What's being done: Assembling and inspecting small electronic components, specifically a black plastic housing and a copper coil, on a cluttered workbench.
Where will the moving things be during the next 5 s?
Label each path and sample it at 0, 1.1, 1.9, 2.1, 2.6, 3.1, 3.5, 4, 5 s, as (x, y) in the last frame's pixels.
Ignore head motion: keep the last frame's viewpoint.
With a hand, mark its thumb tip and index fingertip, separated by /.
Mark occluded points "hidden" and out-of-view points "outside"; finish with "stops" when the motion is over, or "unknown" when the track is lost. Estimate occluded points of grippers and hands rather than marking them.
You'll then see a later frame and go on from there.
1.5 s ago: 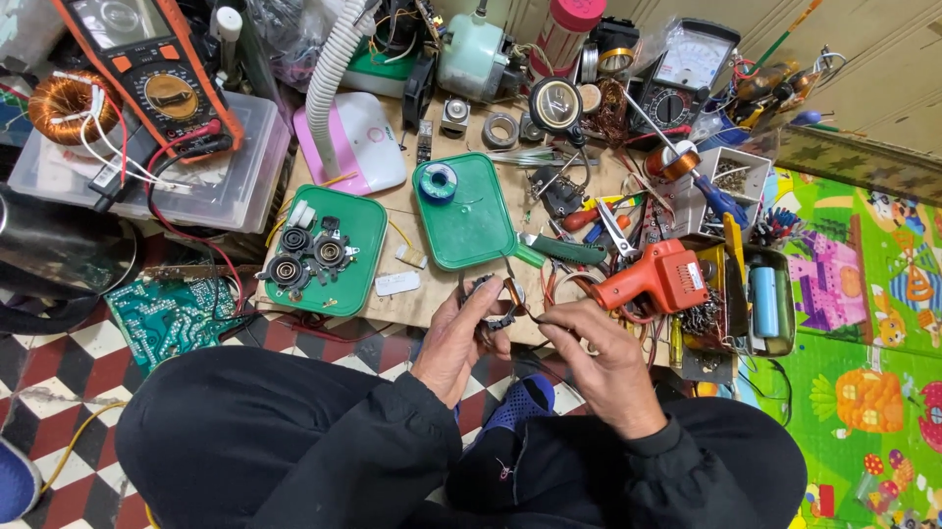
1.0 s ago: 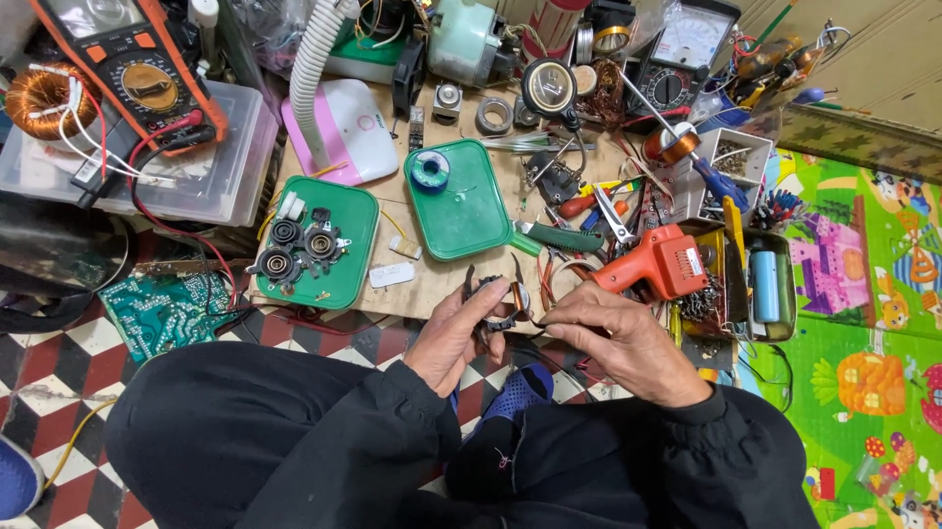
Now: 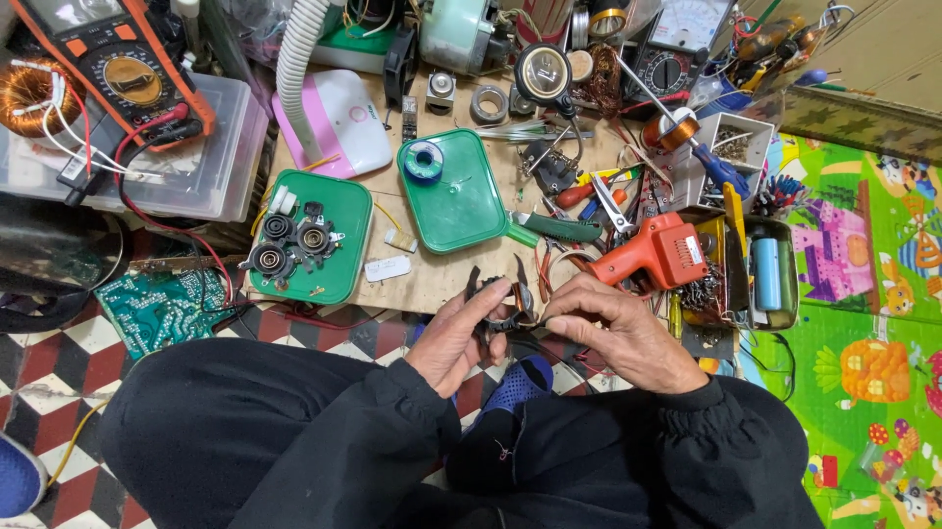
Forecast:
black plastic housing with copper coil: (500, 304) (501, 290) (531, 307) (532, 308) (527, 314) (516, 305) (521, 316) (519, 323) (508, 314)
left hand: (500, 286)/(503, 305) (506, 297)/(494, 269) (548, 327)/(526, 289) (551, 329)/(528, 291) (559, 332)/(535, 294) (527, 306)/(517, 292) (535, 315)/(525, 305) (534, 314)/(525, 309) (518, 302)/(513, 301)
right hand: (551, 325)/(537, 320) (568, 329)/(546, 316) (585, 308)/(579, 316) (584, 304)/(577, 313) (571, 304)/(568, 323) (564, 350)/(577, 277) (551, 356)/(552, 280) (559, 338)/(556, 305) (545, 339)/(535, 273)

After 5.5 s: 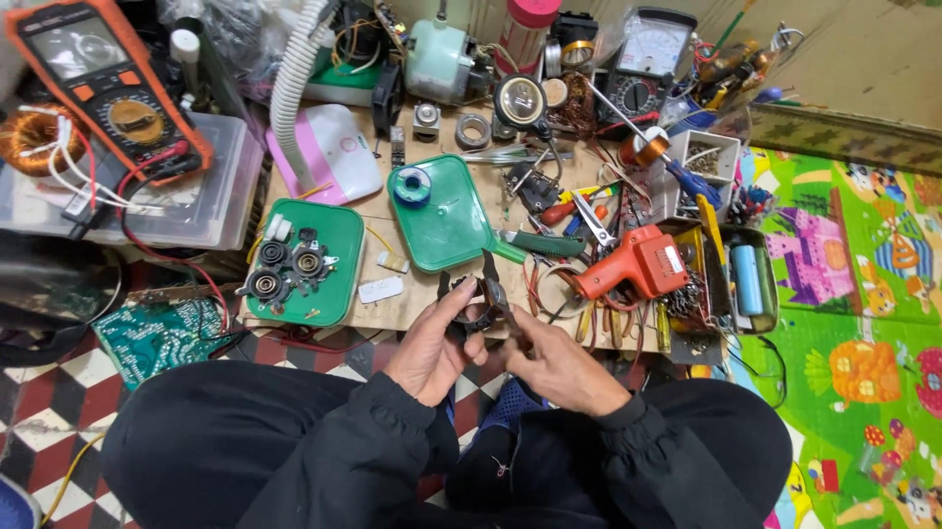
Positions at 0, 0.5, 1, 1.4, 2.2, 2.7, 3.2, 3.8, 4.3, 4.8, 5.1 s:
black plastic housing with copper coil: (474, 300) (446, 288) (454, 292) (489, 344) (494, 359) (441, 316) (472, 347) (488, 368) (453, 321) (463, 331) (485, 360)
left hand: (474, 280)/(474, 304) (430, 269)/(450, 274) (446, 275)/(457, 273) (499, 326)/(489, 328) (502, 337)/(495, 346) (438, 296)/(445, 308) (476, 320)/(473, 335) (496, 335)/(489, 360) (446, 306)/(455, 316) (470, 320)/(462, 324) (494, 337)/(485, 351)
right hand: (510, 354)/(491, 316) (523, 358)/(510, 353) (537, 363)/(524, 362) (518, 296)/(513, 295) (523, 301)/(519, 303) (497, 342)/(491, 352) (512, 320)/(513, 332) (522, 307)/(524, 313) (503, 343)/(512, 361) (508, 337)/(506, 352) (520, 313)/(517, 326)

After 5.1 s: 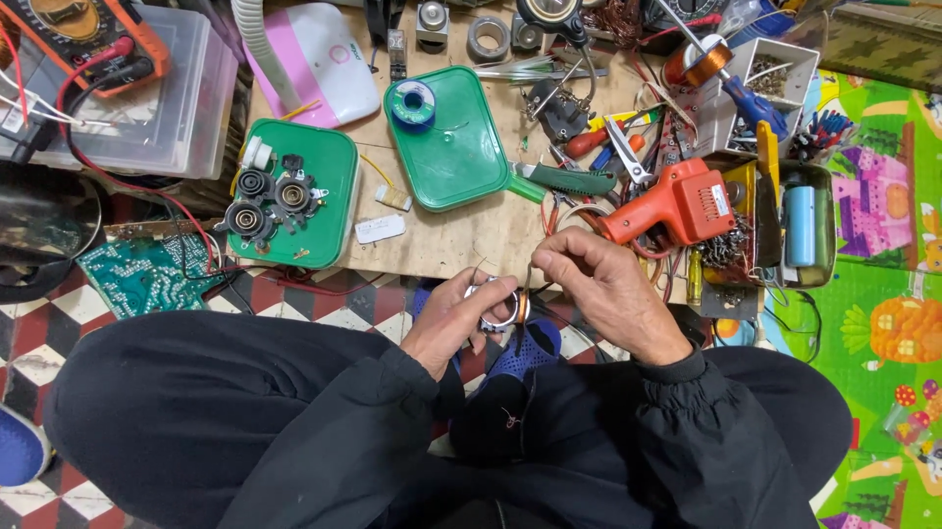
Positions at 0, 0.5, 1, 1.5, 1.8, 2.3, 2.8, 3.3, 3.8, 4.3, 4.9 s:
black plastic housing with copper coil: (499, 306) (502, 311) (468, 266) (468, 269) (496, 300) (502, 310) (466, 271) (463, 269) (466, 272) (472, 278) (497, 313)
left hand: (511, 280)/(500, 295) (511, 282)/(502, 303) (460, 243)/(470, 264) (468, 248)/(473, 264) (504, 273)/(496, 283) (512, 281)/(506, 298) (445, 238)/(490, 275) (456, 256)/(506, 273) (443, 250)/(481, 277) (472, 249)/(468, 276) (507, 287)/(496, 306)
right hand: (542, 256)/(538, 270) (545, 259)/(544, 270) (517, 298)/(527, 317) (524, 293)/(524, 311) (534, 269)/(528, 280) (539, 255)/(539, 269) (528, 272)/(529, 292) (518, 277)/(513, 289) (506, 284)/(499, 294) (516, 277)/(510, 286) (537, 254)/(534, 258)

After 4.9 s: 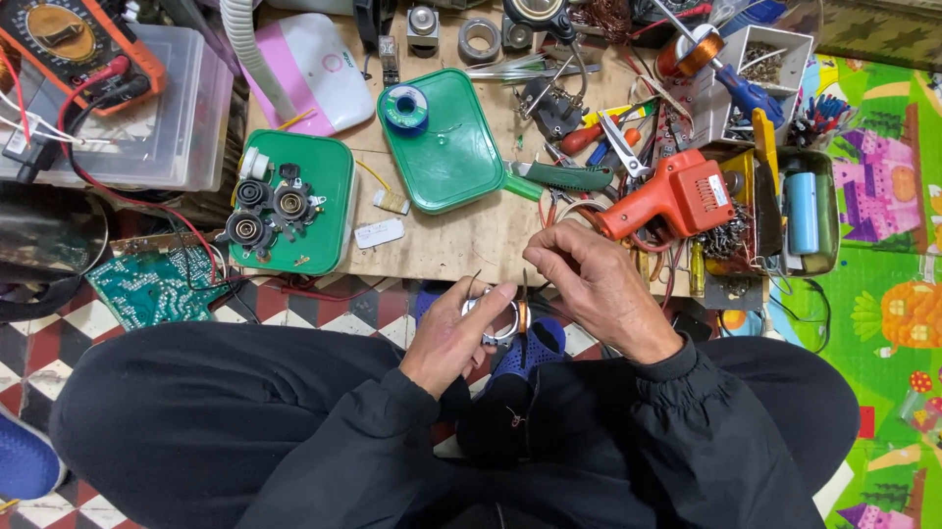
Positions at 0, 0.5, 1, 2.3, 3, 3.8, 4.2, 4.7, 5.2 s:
black plastic housing with copper coil: (497, 316) (488, 310) (502, 320) (450, 277) (465, 280) (498, 317) (467, 276) (468, 261) (471, 261)
left hand: (505, 289)/(496, 308) (497, 286)/(486, 307) (509, 296)/(503, 315) (432, 254)/(470, 275) (459, 251)/(461, 274) (501, 287)/(498, 313) (455, 246)/(469, 277) (452, 241)/(470, 262) (482, 251)/(468, 254)
right hand: (532, 255)/(530, 259) (528, 263)/(528, 271) (533, 251)/(539, 257) (511, 286)/(514, 300) (509, 280)/(510, 292) (529, 259)/(532, 269) (528, 276)/(534, 291) (522, 285)/(527, 299) (522, 263)/(520, 274)

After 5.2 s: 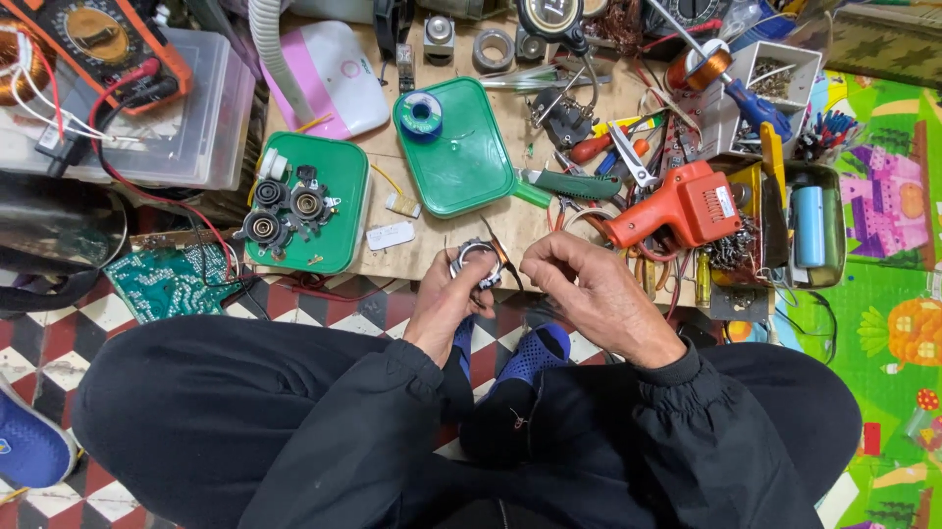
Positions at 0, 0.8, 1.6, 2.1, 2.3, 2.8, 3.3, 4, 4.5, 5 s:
black plastic housing with copper coil: (480, 264) (510, 293) (480, 170) (486, 156) (491, 166) (457, 165) (456, 171) (440, 235) (419, 241) (431, 223)
left hand: (491, 255)/(477, 258) (520, 291)/(509, 277) (484, 146)/(486, 160) (488, 140)/(482, 140) (494, 150)/(489, 150) (449, 143)/(463, 156) (443, 154)/(456, 153) (433, 221)/(439, 222) (408, 235)/(414, 237) (422, 213)/(430, 216)
right hand: (531, 266)/(529, 277) (544, 227)/(544, 230) (531, 212)/(529, 223) (549, 230)/(542, 243) (560, 224)/(554, 229) (544, 241)/(541, 248) (521, 249)/(524, 258) (500, 259)/(510, 260) (464, 264)/(462, 260) (478, 247)/(460, 217)

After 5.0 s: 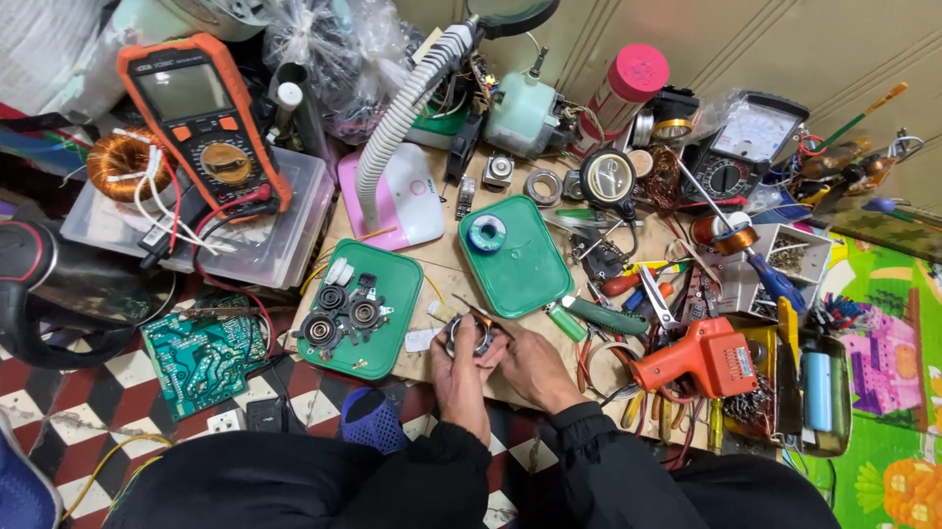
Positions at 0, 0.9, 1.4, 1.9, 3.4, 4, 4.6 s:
black plastic housing with copper coil: (471, 334) (506, 313) (500, 296) (488, 300) (499, 309) (548, 367) (554, 390)
green-lidded plastic box: (514, 257) (521, 243) (508, 227) (516, 226) (514, 216) stops
blue solder spool: (486, 234) (490, 230) (471, 219) stops
left hand: (466, 326)/(470, 325) (505, 295)/(496, 302) (498, 278)/(490, 284) (486, 281)/(480, 287) (489, 290)/(505, 294) (564, 354)/(544, 352) (564, 364)/(557, 378)
right hand: (505, 352)/(490, 319) (540, 328)/(535, 323) (535, 293)/(539, 299) (528, 309)/(513, 313) (598, 387)/(603, 397) (610, 339)/(601, 344) (626, 313)/(619, 314)

